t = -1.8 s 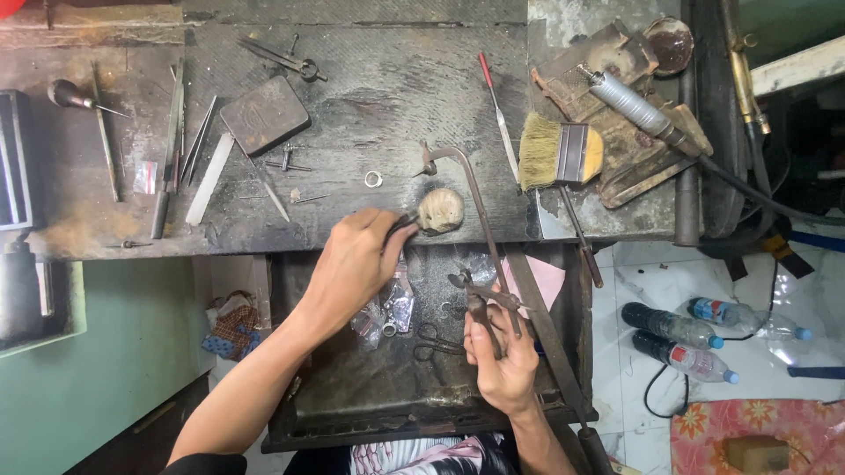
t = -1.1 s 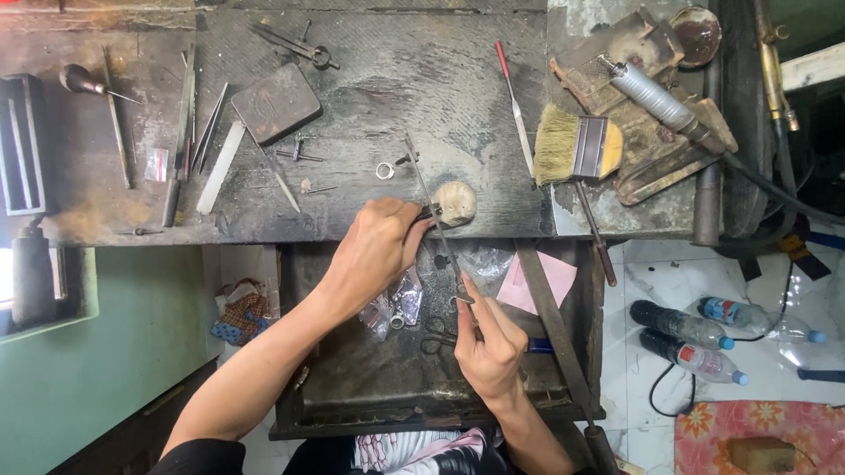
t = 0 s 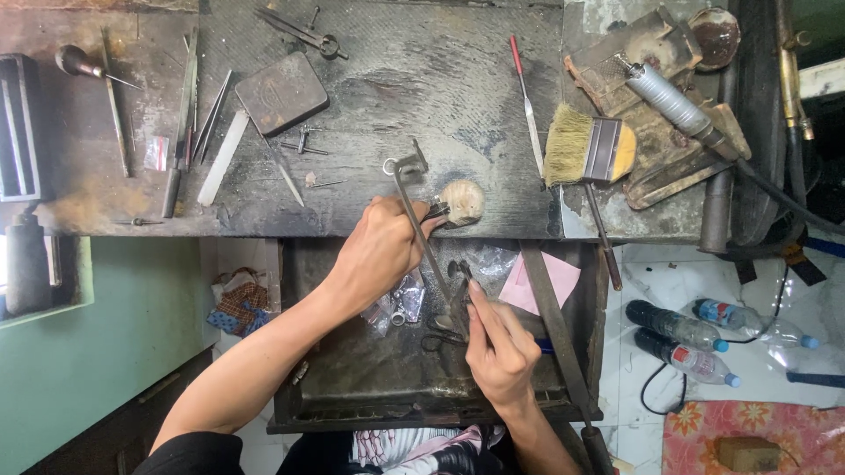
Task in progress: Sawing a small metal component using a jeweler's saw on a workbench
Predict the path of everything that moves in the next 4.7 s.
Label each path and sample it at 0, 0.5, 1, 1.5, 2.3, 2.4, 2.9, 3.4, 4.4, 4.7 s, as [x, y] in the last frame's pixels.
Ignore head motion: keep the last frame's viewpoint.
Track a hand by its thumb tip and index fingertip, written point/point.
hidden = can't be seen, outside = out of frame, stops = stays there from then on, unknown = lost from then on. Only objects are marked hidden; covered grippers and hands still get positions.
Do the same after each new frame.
jeweler's saw: [428, 248] [439, 225] [444, 226] [450, 232] [437, 198] [449, 235] [448, 224] [442, 222] [435, 199] [433, 191]
left hand: [440, 219]/[412, 235] [434, 226]/[427, 219] [434, 224]/[429, 216] [440, 220]/[417, 231] [439, 218]/[414, 233] [438, 221]/[414, 233] [434, 225]/[425, 225] [435, 225]/[424, 225] [438, 221]/[417, 232] [438, 220]/[415, 233]
right hand: [473, 304]/[473, 286] [468, 292]/[461, 268] [470, 293]/[462, 265] [469, 311]/[477, 285] [460, 274]/[463, 258] [469, 315]/[474, 286] [466, 293]/[462, 270] [468, 291]/[461, 265] [462, 285]/[463, 256] [460, 275]/[460, 247]

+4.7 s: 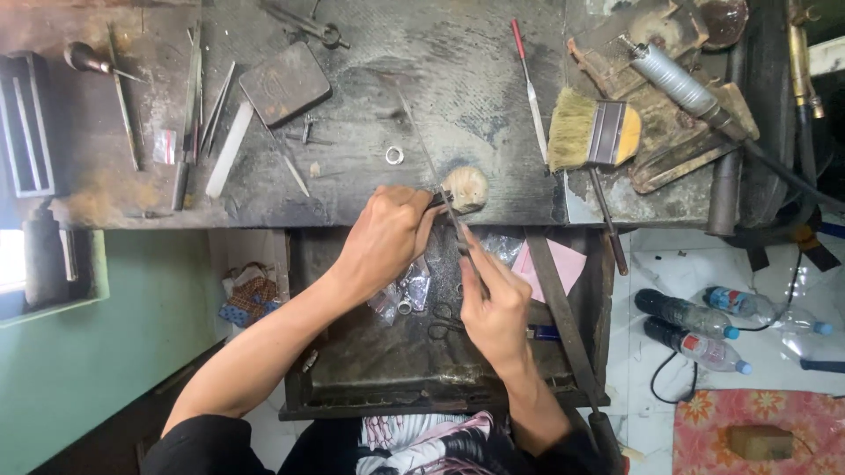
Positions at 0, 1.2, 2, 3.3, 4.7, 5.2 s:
jeweler's saw: [436, 178] [459, 234] [446, 195] [454, 226] [449, 203] [449, 222]
left hand: [441, 208]/[419, 221] [437, 213]/[424, 215] [443, 207]/[421, 221] [439, 213]/[428, 214] [443, 208]/[420, 220] [436, 213]/[430, 208]
right hand: [464, 261]/[463, 233] [484, 309]/[479, 283] [464, 266]/[467, 240] [481, 295]/[472, 267] [469, 280]/[473, 247] [478, 302]/[473, 268]

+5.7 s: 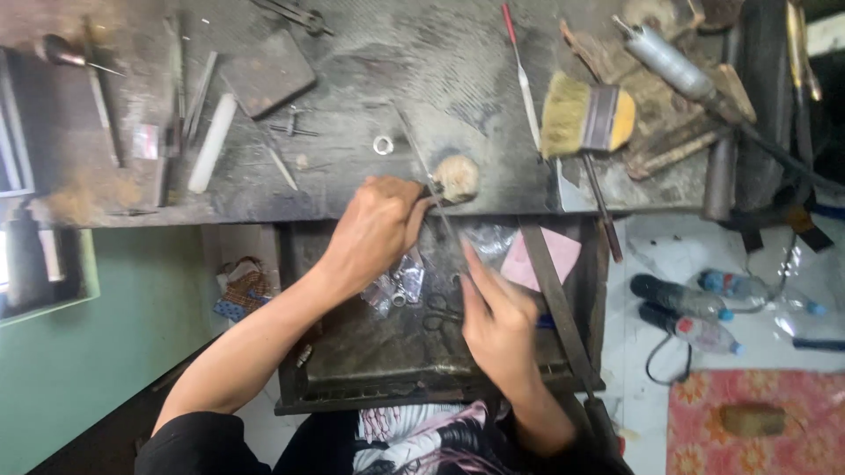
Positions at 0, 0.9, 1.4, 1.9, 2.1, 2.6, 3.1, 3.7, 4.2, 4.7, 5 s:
jeweler's saw: [434, 198] [445, 215] [469, 195] [471, 202] [445, 199] [439, 191] [435, 189] [444, 212] [431, 186] [442, 201] [446, 207]
small pliers gripping a metal piece: [428, 190] [426, 189] [423, 206] [427, 185] stops
right hand: [465, 273]/[457, 241] [473, 296]/[477, 269] [486, 273]/[484, 248] [473, 290]/[473, 286] [473, 276]/[478, 252] [469, 271]/[470, 251] [467, 269]/[466, 248] [471, 290]/[475, 266] [460, 274]/[463, 244] [465, 285]/[472, 259] [475, 291]/[470, 268]

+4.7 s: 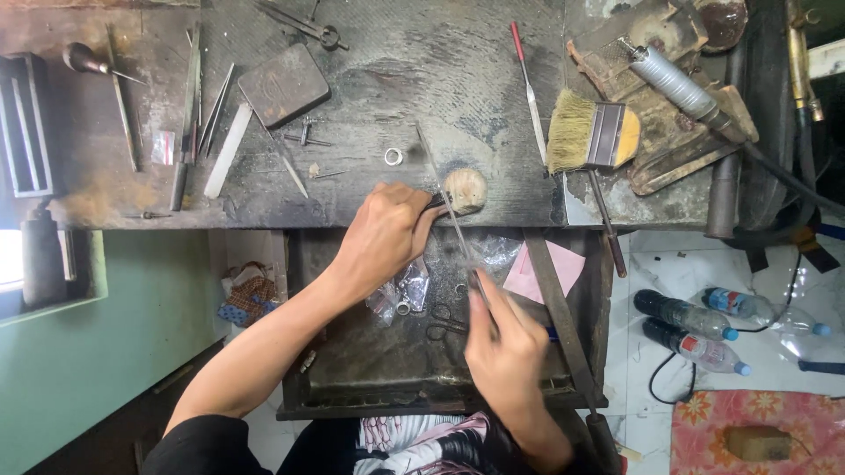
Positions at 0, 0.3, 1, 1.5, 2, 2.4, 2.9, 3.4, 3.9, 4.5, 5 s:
jeweler's saw: [452, 214] [455, 219] [517, 174] [515, 167] [515, 167] [515, 167] [515, 167] [515, 167] [515, 169] [456, 210] [528, 211]
small pliers gripping a metal piece: [437, 201] [437, 201] [422, 208] [455, 254] [462, 260] [463, 261] [462, 257] [297, 161] [208, 146] [375, 245] [300, 151]
white wax stick: [228, 150] [228, 150] [228, 150] [228, 150] [228, 150] [228, 150] [228, 150] [228, 150] [231, 129] [409, 250] [319, 144]
left hand: [441, 209]/[419, 221] [438, 212]/[431, 206] [433, 221]/[419, 227] [456, 270]/[456, 262] [459, 270]/[464, 267] [456, 269]/[465, 263] [457, 267]/[459, 259] [314, 176]/[298, 156] [239, 162]/[213, 152] [410, 256]/[412, 261] [329, 158]/[311, 157]
right hand: [472, 297]/[479, 271] [481, 303]/[477, 280] [549, 239]/[549, 217] [466, 265]/[484, 255] [483, 260]/[480, 262] [486, 264]/[477, 269] [475, 265]/[470, 265] [581, 244]/[608, 228] [562, 246]/[568, 215] [449, 300]/[453, 268] [488, 300]/[500, 269]

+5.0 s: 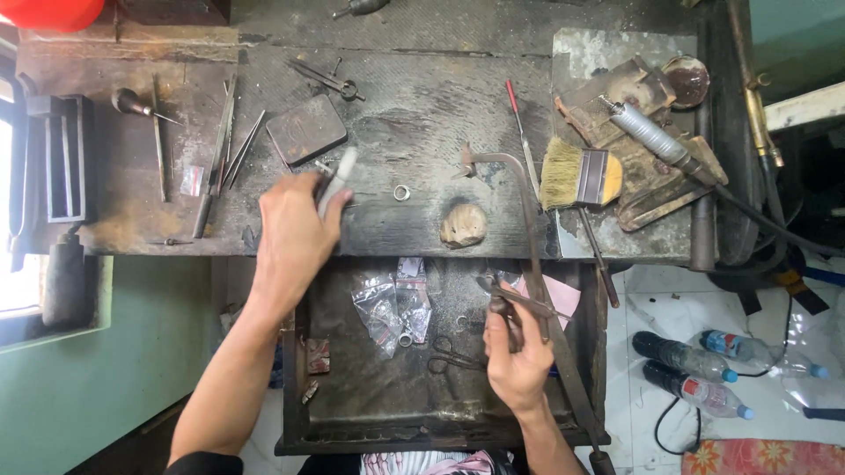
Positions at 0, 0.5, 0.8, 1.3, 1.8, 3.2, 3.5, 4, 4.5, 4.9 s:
jeweler's saw: [527, 240] [547, 242] [503, 247] [462, 240] [461, 234] [456, 228] [456, 232] [456, 228] [461, 239] [472, 263]
small pliers gripping a metal piece: [321, 185] [441, 228] stops
left hand: [347, 191]/[330, 190] [448, 237]/[422, 239] [449, 236]/[427, 244] stops
right hand: [491, 325]/[502, 296] [509, 333]/[528, 296] [490, 343]/[494, 310] [477, 315]/[478, 306] [475, 311]/[480, 292] [472, 303]/[473, 289] [470, 307]/[471, 305] [471, 306]/[476, 288] [472, 324]/[477, 300] [490, 351]/[492, 329]

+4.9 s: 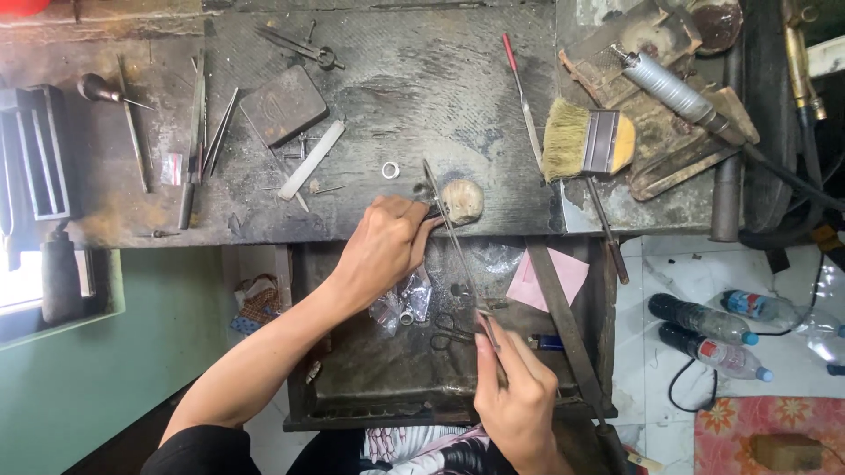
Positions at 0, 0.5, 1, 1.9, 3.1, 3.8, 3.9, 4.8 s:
jeweler's saw: [458, 251] [438, 198] [459, 254] [443, 222] [532, 204] [535, 194] [538, 195] [511, 217]
small pliers gripping a metal piece: [436, 210] [435, 211] [433, 210] [434, 210] [425, 214] [394, 218] [389, 217] [300, 209]
white wax stick: [312, 160] [312, 160] [312, 160] [312, 160] [312, 160] [312, 160] [312, 160] [337, 168]
left hand: [440, 219]/[417, 229] [433, 222]/[427, 218] [437, 219]/[418, 229] [436, 218]/[416, 229] [440, 218]/[410, 234] [417, 222]/[378, 236] [411, 220]/[374, 238] [335, 205]/[328, 194]
right hand: [481, 340]/[484, 317] [462, 272]/[457, 247] [485, 346]/[489, 319] [462, 310]/[466, 281] [515, 312]/[522, 287] [500, 306]/[528, 272] [500, 308]/[528, 272] [491, 326]/[515, 288]

